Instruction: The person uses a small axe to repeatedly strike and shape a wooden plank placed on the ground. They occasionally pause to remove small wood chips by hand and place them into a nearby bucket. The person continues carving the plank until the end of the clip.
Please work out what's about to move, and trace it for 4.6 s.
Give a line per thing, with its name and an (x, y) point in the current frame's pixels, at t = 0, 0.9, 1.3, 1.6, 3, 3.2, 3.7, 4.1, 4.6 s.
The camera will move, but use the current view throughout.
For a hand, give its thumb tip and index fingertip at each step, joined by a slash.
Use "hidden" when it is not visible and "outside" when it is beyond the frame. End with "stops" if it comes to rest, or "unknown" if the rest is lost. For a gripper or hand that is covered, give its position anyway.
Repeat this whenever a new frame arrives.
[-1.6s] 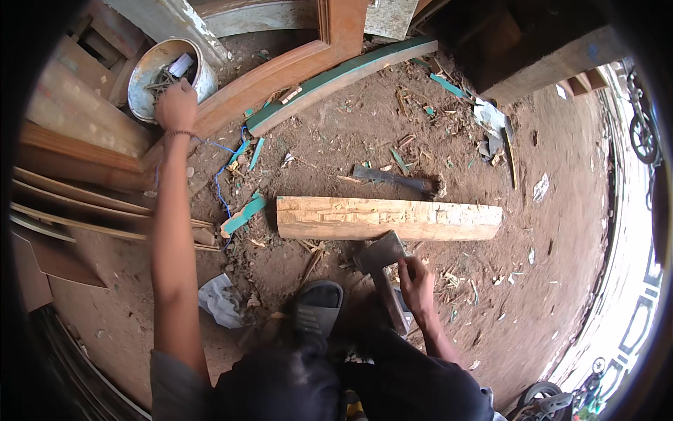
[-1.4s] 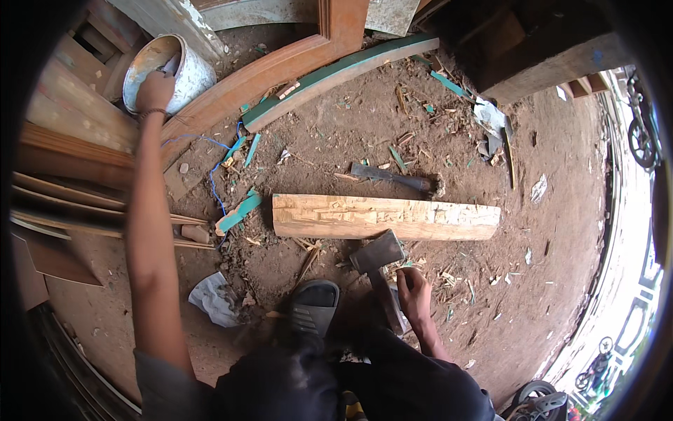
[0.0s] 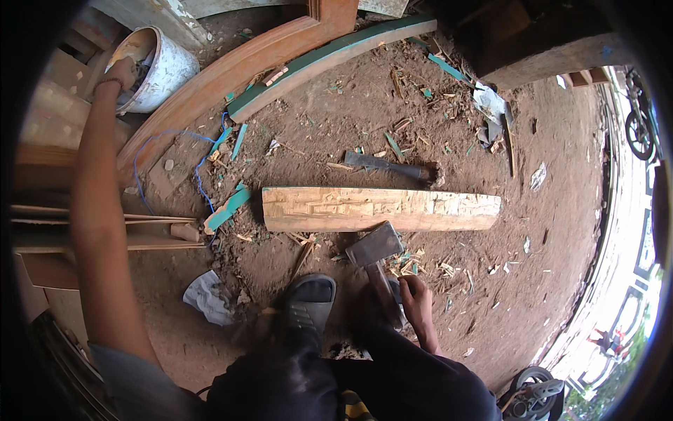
small axe with dark handle: (376, 263) (375, 258) (375, 259) (377, 262) (466, 224) (468, 229) (433, 228) (458, 243) (462, 230)
long bent metal nail: hidden outside (359, 127) (368, 200) (400, 198) (401, 205) (392, 200) (404, 197) (408, 193)
left hand: (128, 75)/(133, 67) (273, 10)/(283, 6) (336, 155)/(334, 142) (348, 197)/(349, 191) (382, 199)/(379, 200) (382, 203)/(379, 204) (381, 203)/(378, 203) (383, 197)/(384, 192) (387, 195)/(386, 195)
right hand: (403, 281)/(402, 279) (395, 276)/(395, 271) (372, 284)/(384, 276) (370, 286)/(368, 292) (447, 239)/(443, 244) (449, 242)/(447, 250) (417, 245)/(419, 249) (439, 254)/(435, 261) (441, 243)/(439, 248)

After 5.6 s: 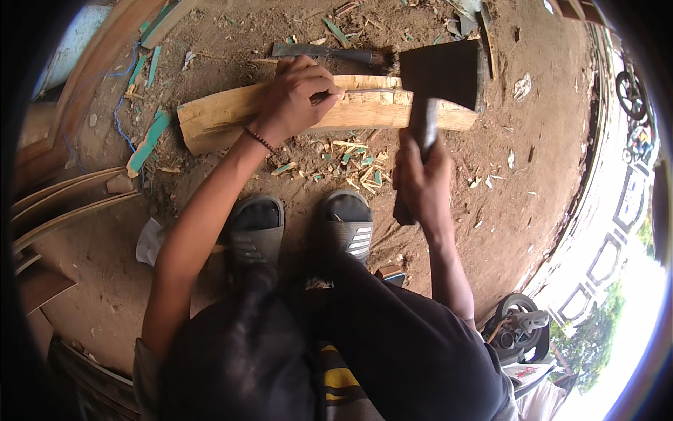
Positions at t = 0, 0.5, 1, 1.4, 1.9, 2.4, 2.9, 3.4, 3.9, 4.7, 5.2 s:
small axe with dark handle: (429, 104) (403, 117) (413, 104) (450, 113) (440, 113) (433, 128) (427, 140) (435, 110) (434, 96) (439, 107) (442, 112)
long bent metal nail: (361, 92) (356, 90) (359, 93) (362, 90) (361, 90) (362, 90) (351, 87) stops
left hand: (336, 94)/(331, 95) (337, 92)/(329, 93) (337, 93)/(336, 93) (342, 92)/(335, 91) (340, 91)/(335, 91) (337, 93)/(337, 90) (321, 91)/(324, 85) stops
right hand: (400, 135)/(400, 142) (385, 144)/(392, 147) (394, 139)/(395, 145) (419, 142)/(416, 153) (411, 139)/(409, 152) (416, 152)/(413, 168) (408, 165)/(406, 181) (413, 148)/(410, 160) (406, 130)/(404, 146) (401, 136)/(398, 143) (404, 135)/(400, 141)

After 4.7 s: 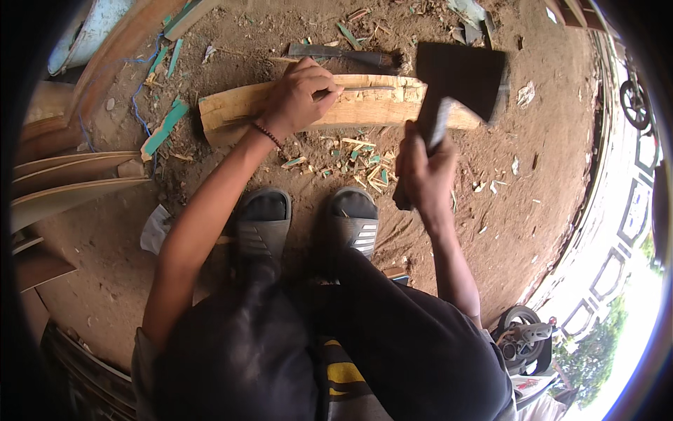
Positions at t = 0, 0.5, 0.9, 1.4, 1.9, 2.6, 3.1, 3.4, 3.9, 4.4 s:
small axe with dark handle: (443, 105) (446, 110) (469, 88) (406, 107) (402, 109) (432, 146) (431, 146) (431, 146) (400, 106) (420, 94)
right hand: (407, 131)/(404, 140) (409, 131)/(406, 138) (441, 122)/(439, 139) (392, 140)/(394, 154) (390, 145)/(392, 163) (416, 164)/(410, 177) (416, 166)/(411, 179) (415, 167)/(411, 182) (388, 145)/(391, 155) (391, 128)/(393, 136)

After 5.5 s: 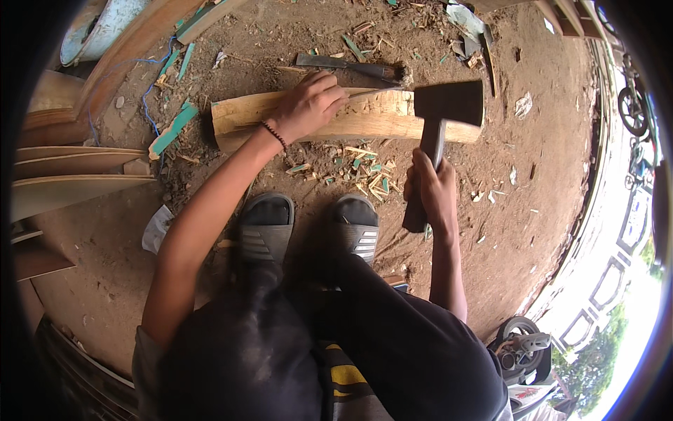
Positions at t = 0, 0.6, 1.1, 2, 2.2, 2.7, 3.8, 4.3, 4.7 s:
small axe with dark handle: (437, 126) (422, 183) (422, 184) (423, 185) (423, 185) (426, 186) (429, 77) (496, 104) (535, 77)
long bent metal nail: (369, 93) (357, 89) (338, 98) (304, 95) (335, 91) (332, 96) (357, 82) stops
left hand: (343, 101)/(342, 97) (327, 102)/(326, 95) (315, 85)/(308, 90) (293, 29)/(318, 29) (352, 47)/(364, 58) (332, 48)/(306, 79) (370, 85)/(341, 95) (370, 87)/(362, 93) (370, 87)/(343, 97)
right hand: (417, 154)/(416, 170) (405, 197)/(403, 209) (404, 198)/(402, 211) (406, 197)/(403, 209) (405, 198)/(403, 207) (405, 200)/(406, 209) (395, 146)/(408, 150) (392, 146)/(398, 154) (430, 143)/(431, 164)

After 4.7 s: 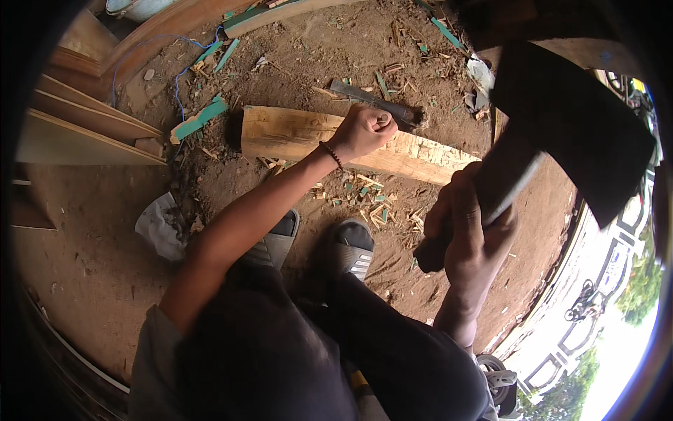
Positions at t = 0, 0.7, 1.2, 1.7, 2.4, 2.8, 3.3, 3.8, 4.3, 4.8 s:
small axe with dark handle: (536, 149) (449, 155) (431, 151) (446, 145) (512, 140) (475, 136) (461, 139) (452, 135) (443, 154) (434, 165)
long bent metal nail: (383, 120) (369, 127) stops
left hand: (392, 125)/(367, 129) (328, 153)/(325, 109) (325, 154)/(310, 114) stops
right hand: (450, 187)/(447, 203) (419, 197)/(421, 201) (405, 177)/(405, 196) (416, 187)/(415, 203) (456, 184)/(448, 196) (434, 182)/(431, 195) (424, 185)/(424, 200) (417, 186)/(420, 197) (405, 185)/(410, 204) (395, 191)/(399, 205)

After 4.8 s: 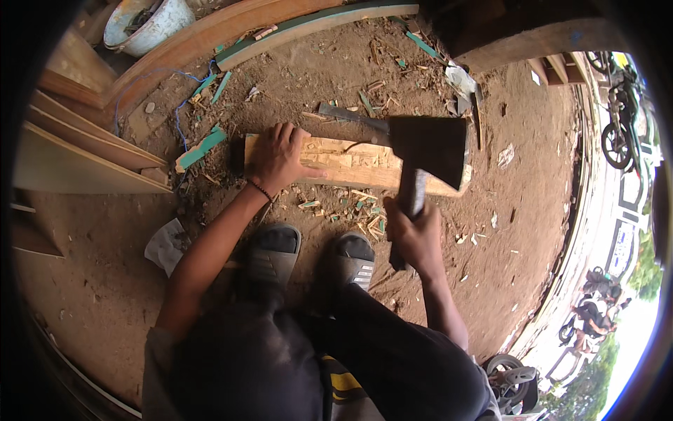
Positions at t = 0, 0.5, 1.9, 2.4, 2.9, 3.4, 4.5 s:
small axe with dark handle: (419, 172) (414, 171) (391, 197) (392, 198) (390, 204) (389, 208) (397, 207)
white plastic bucket of nails: (147, 23) (147, 23) (147, 23) (150, 14) (152, 9) (152, 10) (150, 21)
left hand: (321, 173)/(303, 136) (322, 174)/(304, 135) (324, 177)/(304, 141) (181, 19)/(158, 8) (181, 33)/(165, 24) (181, 28)/(162, 25) outside/(128, 6)
right hand: (385, 199)/(390, 213) (382, 198)/(386, 214) (367, 216)/(368, 233) (365, 218)/(365, 232) (361, 221)/(361, 231) (361, 223)/(361, 234) (368, 228)/(372, 240)

